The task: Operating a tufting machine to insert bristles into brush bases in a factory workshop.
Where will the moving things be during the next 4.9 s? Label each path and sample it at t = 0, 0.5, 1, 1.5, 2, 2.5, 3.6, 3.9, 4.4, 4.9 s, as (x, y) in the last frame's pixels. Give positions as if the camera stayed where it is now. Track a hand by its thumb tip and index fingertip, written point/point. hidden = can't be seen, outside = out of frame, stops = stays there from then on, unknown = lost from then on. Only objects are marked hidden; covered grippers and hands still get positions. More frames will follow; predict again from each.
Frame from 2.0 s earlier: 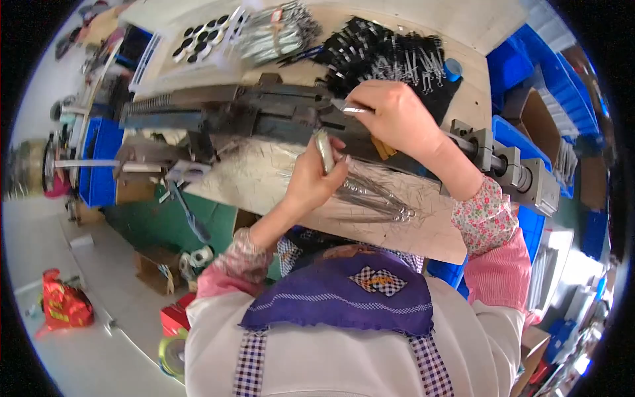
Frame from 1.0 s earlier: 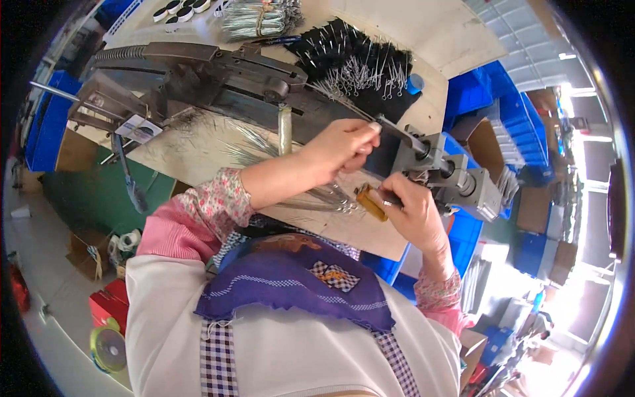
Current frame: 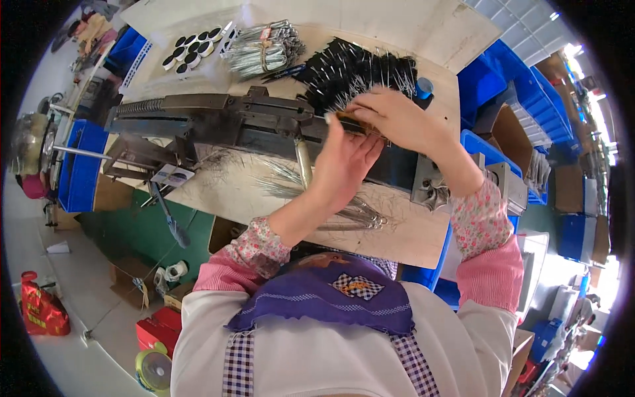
yellow bristle holder: (353, 121) (337, 121) (333, 113) (323, 119) (335, 110) (334, 119) (331, 114) (341, 128) (366, 152) (366, 152)
flat metal comb plate: (370, 141) (347, 106) (342, 109) (314, 130) (352, 89) (338, 113) hidden hidden (372, 208) (414, 200)
left hand: (321, 112)/(368, 122) (293, 122)/(345, 117) (292, 110)/(344, 112) (285, 119)/(329, 120) (287, 113)/(334, 113) (287, 120)/(333, 115) (297, 113)/(332, 114) (320, 125)/(340, 126) (243, 208)/(210, 178) (204, 201)/(171, 190)
right hand: (362, 117)/(358, 111) (363, 115)/(354, 104) (361, 116)/(354, 110) (333, 135)/(321, 125) (369, 99)/(363, 86) (355, 116)/(350, 110) (352, 125)/(353, 117) (370, 177)/(370, 160) (367, 211)/(370, 204) (401, 197)/(405, 189)

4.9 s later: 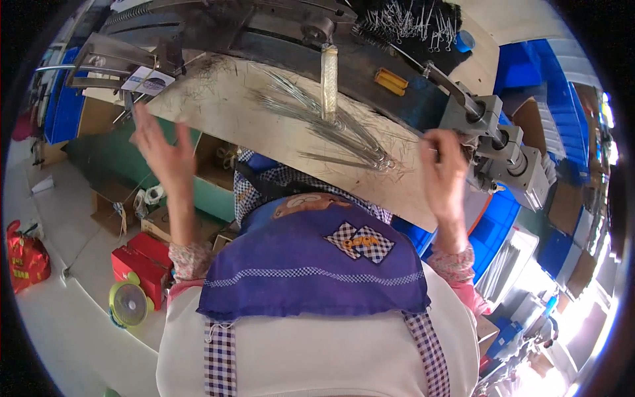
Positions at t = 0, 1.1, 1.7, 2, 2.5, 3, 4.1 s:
yellow bristle holder: (391, 81) (391, 81) (391, 81) (391, 81) (391, 81) (391, 81) (437, 106)
flat metal comb plate: (436, 152) hidden (408, 61) (405, 57) (366, 28) (366, 41) hidden
silver clamp lever handle: (329, 81) (329, 81) (329, 81) (329, 81) (329, 81) (314, 70) (305, 67)
looped wire brush stem: (399, 136) hidden (390, 70) (394, 52) (346, 21) hidden (395, 46)
left hand: (182, 116)/(142, 103) (249, 105)/(271, 117) (387, 82)/(368, 79) (366, 47)/(364, 47) (256, 46)/(299, 69) (306, 83)/(305, 89) (372, 41)/(378, 60)
right hand: (421, 145)/(427, 136) (444, 51)/(444, 46) (410, 65)/(414, 55) (403, 61)/(410, 51) (352, 29)/(356, 22) (370, 49)/(364, 34) (456, 104)/(450, 90)

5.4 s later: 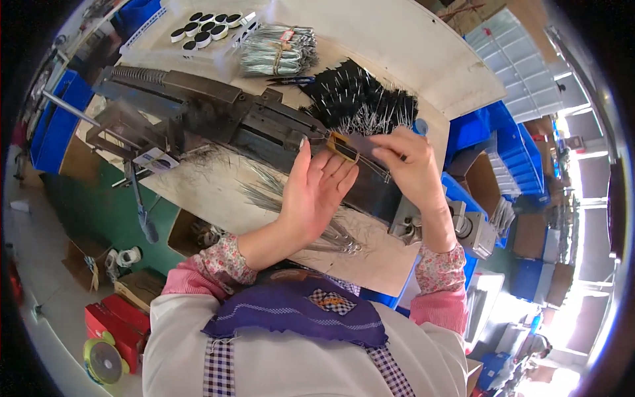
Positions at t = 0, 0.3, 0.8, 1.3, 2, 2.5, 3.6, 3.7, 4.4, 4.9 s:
yellow bristle holder: (342, 148) (342, 145) (342, 144) (341, 145) (348, 157) (356, 192) stops
flat metal comb plate: (362, 145) (349, 140) (344, 137) (365, 145) (358, 209) (353, 237) hidden hidden (400, 166) (343, 135)
looped wire brush stem: hidden hidden hidden hidden hidden hidden hidden hidden (382, 177) (340, 146)
left hand: (301, 140)/(345, 144) (303, 136)/(346, 141) (302, 131)/(346, 138) (303, 134)/(341, 146) (334, 150)/(344, 154) (194, 191)/(169, 165) (350, 198)/(350, 220) (341, 180)/(346, 200) (367, 185)/(361, 189) (289, 170)/(303, 177)
right hand: (375, 151)/(373, 139) (367, 148)/(362, 140) (363, 145)/(360, 132) (378, 156)/(377, 137) (368, 203)/(369, 188) (351, 241)/(352, 232) (401, 169)/(395, 156) (389, 169)/(381, 155) (393, 168)/(399, 157) (333, 137)/(334, 127)

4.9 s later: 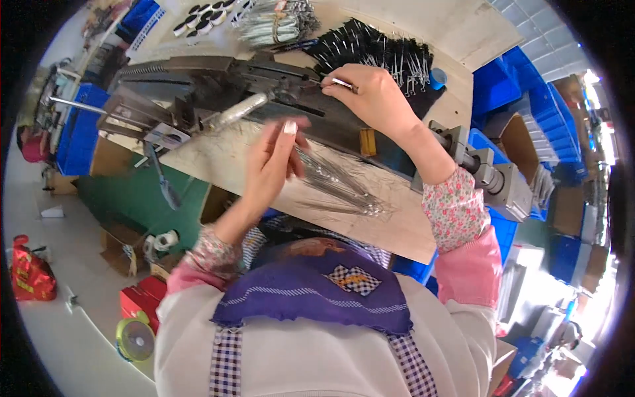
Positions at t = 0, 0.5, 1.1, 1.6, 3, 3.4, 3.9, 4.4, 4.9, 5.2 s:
yellow bristle holder: (368, 142) (368, 142) (368, 151) (436, 110) (341, 94) (342, 93) (339, 92) stops
flat metal comb plate: (342, 84) (337, 83) (412, 94) (473, 113) (359, 92) (368, 99) (351, 89) (355, 91) (363, 71) (368, 134)
silver clamp lever handle: (239, 110) (301, 131) stops
looped wire brush stem: (321, 84) (339, 93) (360, 105) stops
left hand: (288, 125)/(307, 132) (326, 143)/(314, 132) (205, 126)/(217, 129) (355, 104)/(360, 122) (301, 90)/(351, 92) (306, 86)/(347, 87) (297, 87)/(340, 87) (302, 87)/(348, 88) (299, 85)/(346, 87) (301, 78)/(341, 90)
right hand: (331, 87)/(332, 77) (327, 89)/(332, 83) (386, 151)/(386, 145) (454, 116)/(448, 103) (374, 100)/(366, 89) (380, 103)/(373, 94) (374, 92)/(365, 79) (372, 97)/(365, 89) (378, 89)/(373, 66) (366, 108)/(358, 78)

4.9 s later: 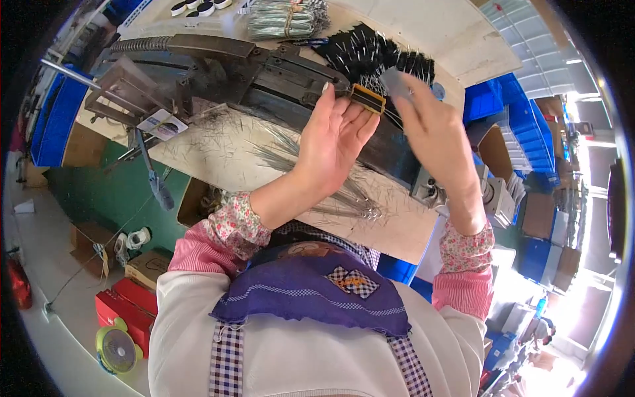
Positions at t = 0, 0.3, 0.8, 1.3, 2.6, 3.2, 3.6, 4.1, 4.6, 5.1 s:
yellow bristle holder: (367, 98) (365, 97) (373, 135) (376, 142) stops
flat metal comb plate: (394, 83) (382, 143) (366, 205) (426, 196) (380, 145) (389, 131) (365, 93) (363, 87) (352, 85) hidden
silver clamp lever handle: (328, 134) (328, 134) (328, 134) (328, 134) (266, 98) (266, 104) (266, 104) (276, 98) (306, 115) (326, 136)
blue-handled lever: (161, 193) (161, 193) (161, 193) (110, 201) (160, 191) stops
looped wire brush stem: (393, 116) (393, 116) (393, 116) (393, 116) (374, 115) hidden hidden hidden hidden hidden
looped wire brush stem: hidden hidden hidden (391, 186) hidden hidden (355, 88) (352, 75) (355, 80) (392, 115)
left hand: (325, 85)/(368, 95) (330, 79)/(366, 97) (377, 136)/(379, 135) (119, 199)/(90, 192) (214, 98)/(236, 91) (374, 135)/(364, 133) (314, 121)/(326, 119) (262, 66)/(295, 81) (319, 111)/(329, 120) (191, 122)/(212, 137)
right hand: (406, 104)/(403, 81) (386, 118)/(380, 87) (371, 210)/(368, 198) (412, 190)/(416, 181) (392, 146)/(394, 129) (398, 138)/(397, 132) (357, 93)/(358, 84) (353, 93)/(350, 89) (349, 94)/(346, 88) (373, 162)/(370, 150)

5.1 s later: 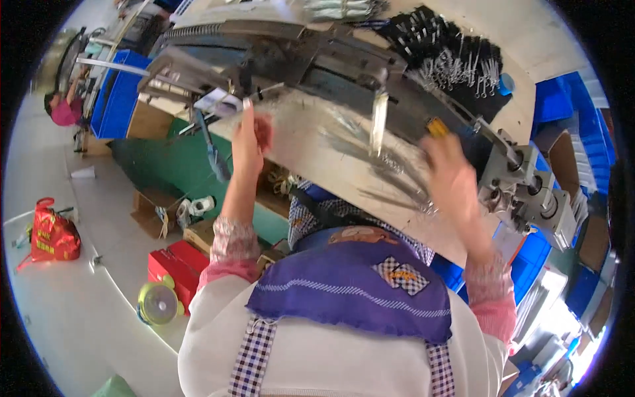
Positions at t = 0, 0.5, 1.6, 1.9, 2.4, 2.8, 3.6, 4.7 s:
yellow bristle holder: (437, 129) (441, 126) (433, 91) (424, 86) (421, 84) (421, 86) (424, 97) (459, 131)
flat metal comb plate: hidden hidden (449, 62) (475, 60) (425, 79) (421, 78) hidden hidden
left hand: (252, 103)/(274, 117) (343, 106)/(356, 119) (417, 78)/(440, 99) (388, 61)/(442, 89) (374, 66)/(427, 82) (376, 59)/(429, 78) (404, 77)/(423, 87) (252, 153)/(226, 127)
right hand: (436, 153)/(434, 139) (434, 131)/(451, 126) (439, 75)/(427, 70) (472, 77)/(467, 52) (447, 91)/(438, 80) (444, 91)/(441, 79) (447, 136)/(447, 123) (486, 181)/(490, 175)

